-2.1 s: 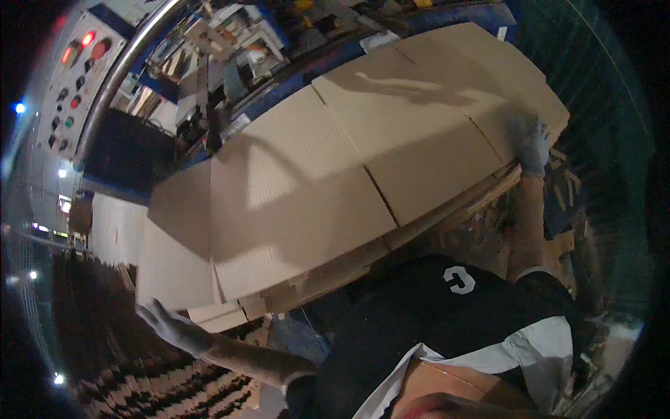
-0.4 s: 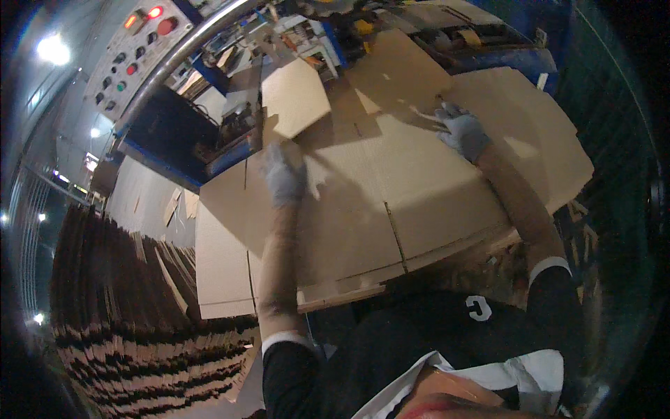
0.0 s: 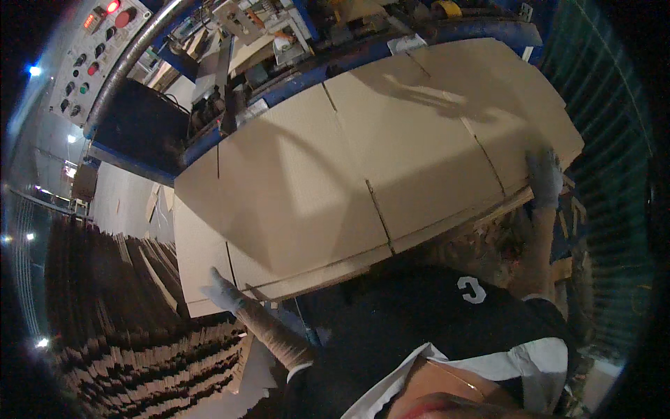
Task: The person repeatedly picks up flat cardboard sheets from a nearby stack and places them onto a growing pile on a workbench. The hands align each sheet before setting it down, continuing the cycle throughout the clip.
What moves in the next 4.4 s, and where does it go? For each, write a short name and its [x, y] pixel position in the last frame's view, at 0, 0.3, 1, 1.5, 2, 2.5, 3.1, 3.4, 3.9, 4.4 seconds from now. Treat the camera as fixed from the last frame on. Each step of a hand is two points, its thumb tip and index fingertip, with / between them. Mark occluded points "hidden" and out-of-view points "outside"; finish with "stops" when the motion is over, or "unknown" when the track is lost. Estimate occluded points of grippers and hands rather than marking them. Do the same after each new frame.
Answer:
brown cardboard sheet: [361, 168] [355, 157] [366, 175] [347, 117] [325, 63] hidden hidden hidden hidden hidden
brown cardboard sheet: hidden [337, 261] [337, 261] [337, 261] [337, 261] [368, 153] [363, 162] [369, 176] [353, 142] [324, 78]
left hand: [211, 269]/[202, 287] [162, 300]/[158, 291] [299, 274]/[302, 246] [273, 206]/[263, 177] [251, 152]/[226, 137] [203, 277]/[196, 295] [189, 281]/[183, 272] [279, 278]/[279, 257] [273, 241]/[276, 215] [263, 148]/[250, 125]
right hand: [532, 155]/[546, 146] [558, 139]/[567, 135] [474, 226]/[462, 215] [429, 165]/[419, 137] [410, 111]/[409, 92] [538, 144]/[550, 141] [555, 164]/[565, 145] [466, 237]/[455, 223] [449, 187]/[443, 146] [397, 95]/[395, 76]

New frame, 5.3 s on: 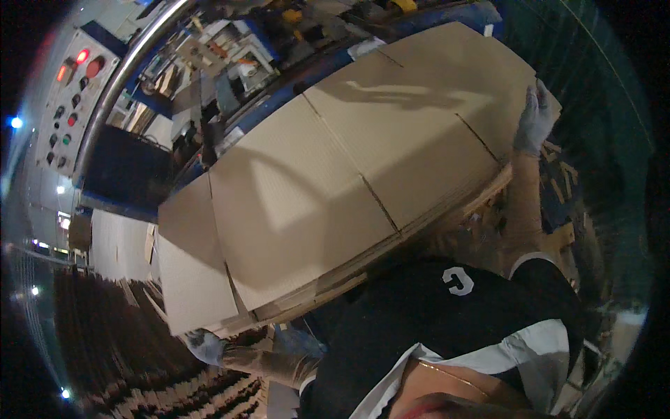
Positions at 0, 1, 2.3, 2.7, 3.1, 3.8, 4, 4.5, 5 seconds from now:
brown cardboard sheet: [345, 168] [347, 181] hidden hidden hidden hidden hidden hidden hidden
brown cardboard sheet: hidden [207, 267] [315, 200] [285, 215] [333, 202] [312, 128] [299, 106] [287, 56] hidden
brown cardboard sheet: hidden hidden hidden [337, 197] [337, 197] [337, 197] [337, 197] [337, 197] [374, 164]
left hand: [185, 332]/[182, 323] [307, 282]/[309, 255] [210, 306]/[209, 319] [168, 321]/[163, 314] [264, 299]/[247, 283] [275, 212]/[260, 189] [260, 170]/[243, 150] [212, 272]/[185, 280] [195, 299]/[183, 321]
right hand: [527, 95]/[540, 85] [467, 208]/[456, 194] [512, 130]/[516, 120] [515, 115]/[521, 96] [499, 184]/[496, 167] [427, 135]/[413, 115] [397, 101]/[383, 85] [504, 128]/[519, 113] [507, 115]/[520, 111]

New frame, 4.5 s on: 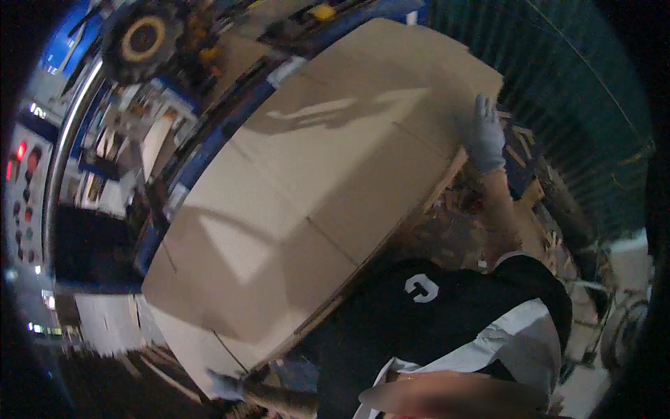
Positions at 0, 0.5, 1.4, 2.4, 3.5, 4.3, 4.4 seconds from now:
brown cardboard sheet: [309, 194] [303, 202] [303, 214] [238, 150] hidden hidden hidden
brown cardboard sheet: hidden hidden [189, 330] [189, 330] [287, 217] [287, 252] [294, 234]
left hand: [197, 332]/[176, 346] [191, 361]/[187, 384] [280, 344]/[274, 323] [207, 253]/[191, 235] [179, 369]/[175, 380] [254, 356]/[232, 345] [275, 337]/[258, 318]
right hand: [448, 118]/[461, 98] [448, 105]/[462, 95] [419, 221]/[401, 213] [331, 131]/[320, 114] [464, 95]/[467, 86] [452, 191]/[440, 176] [438, 205]/[422, 198]

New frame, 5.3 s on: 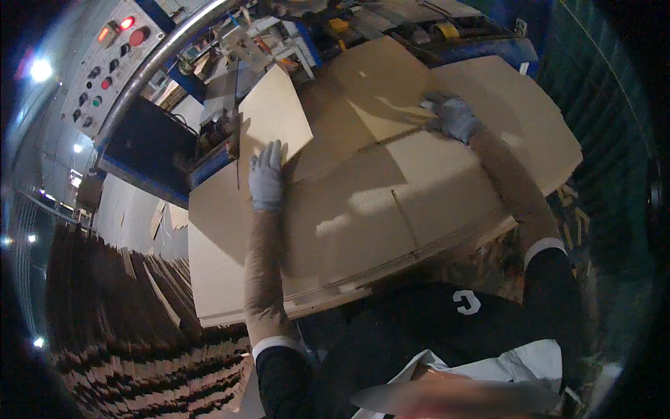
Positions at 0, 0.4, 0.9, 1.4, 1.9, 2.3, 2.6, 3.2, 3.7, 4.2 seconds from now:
brown cardboard sheet: [340, 115] [322, 70] hidden hidden hidden hidden hidden hidden hidden hidden
brown cardboard sheet: [377, 194] [377, 194] [385, 174] [361, 211] [357, 169] [334, 116] [307, 97] hidden hidden hidden
brown cardboard sheet: hidden hidden hidden [360, 199] [360, 199] [360, 199] [360, 199] [347, 197] [367, 184] [369, 199]
left hand: [282, 164]/[277, 142] [228, 254]/[205, 263] [178, 300]/[175, 301] [253, 301]/[245, 288] [295, 257]/[301, 233] [289, 170]/[279, 149] [258, 193]/[222, 194] [206, 294]/[200, 306] [181, 283]/[177, 274] [300, 294]/[305, 269]
right hand: [427, 129]/[424, 103] [511, 154]/[524, 144] [555, 156]/[558, 151] [499, 231]/[499, 210] [459, 206]/[453, 176] [426, 136]/[424, 114] [435, 125]/[429, 109] [540, 159]/[543, 146] [552, 146]/[560, 137] [478, 247]/[466, 233]

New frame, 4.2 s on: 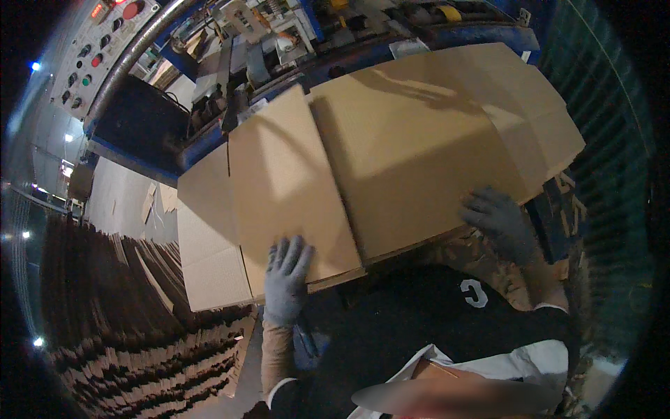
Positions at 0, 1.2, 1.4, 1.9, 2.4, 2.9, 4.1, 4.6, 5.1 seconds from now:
brown cardboard sheet: [372, 173] [342, 40] hidden hidden hidden hidden hidden hidden hidden
brown cardboard sheet: [207, 236] [207, 236] [402, 152] [391, 152] [381, 163] [358, 153] [352, 129] [334, 83] [336, 26]
brown cardboard sheet: hidden hidden hidden hidden hidden [208, 234] [208, 234] [208, 234] [396, 156]
left hand: [298, 274]/[303, 247] [223, 217]/[201, 214] [218, 227]/[200, 230] [171, 275]/[162, 278] [186, 276]/[187, 264] [289, 259]/[294, 228] [304, 229]/[285, 194] [274, 140]/[264, 118] [195, 267]/[187, 278]
right hand: [480, 227]/[468, 213] [527, 143]/[547, 136] [523, 152]/[542, 148] [549, 118]/[563, 114] [558, 149]/[563, 130] [465, 205]/[455, 187] [478, 181]/[473, 140] [433, 106]/[430, 81] [528, 153]/[551, 144]

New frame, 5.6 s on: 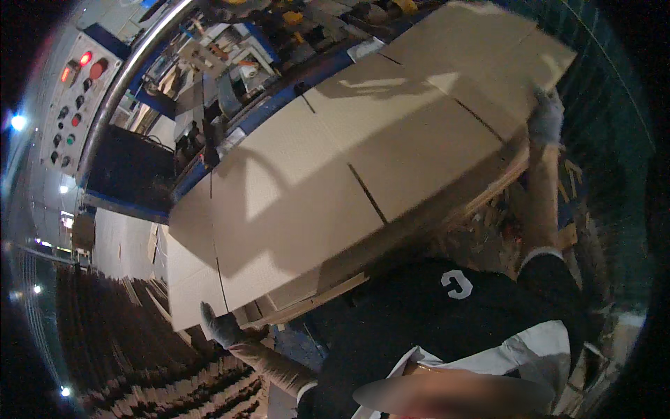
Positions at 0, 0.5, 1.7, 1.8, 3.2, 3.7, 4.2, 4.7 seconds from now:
brown cardboard sheet: [340, 162] [340, 182] [300, 43] [300, 43] hidden hidden hidden hidden
brown cardboard sheet: hidden [209, 264] [209, 264] [369, 161] [340, 184] [307, 126] [256, 79] hidden
brown cardboard sheet: hidden hidden hidden hidden [210, 266] [210, 266] [210, 266] [309, 187]
left hand: [202, 308]/[204, 297] [292, 291]/[290, 266] [199, 289]/[192, 301] [200, 295]/[197, 308] [304, 280]/[306, 253] [274, 212]/[269, 188] [233, 224]/[204, 234] [185, 322]/[173, 322]
right hand: [537, 89]/[539, 80] [455, 212]/[441, 204] [507, 130]/[525, 122] [506, 130]/[524, 121] [466, 202]/[452, 191] [416, 136]/[404, 113] [472, 102]/[474, 86] [510, 104]/[520, 97]

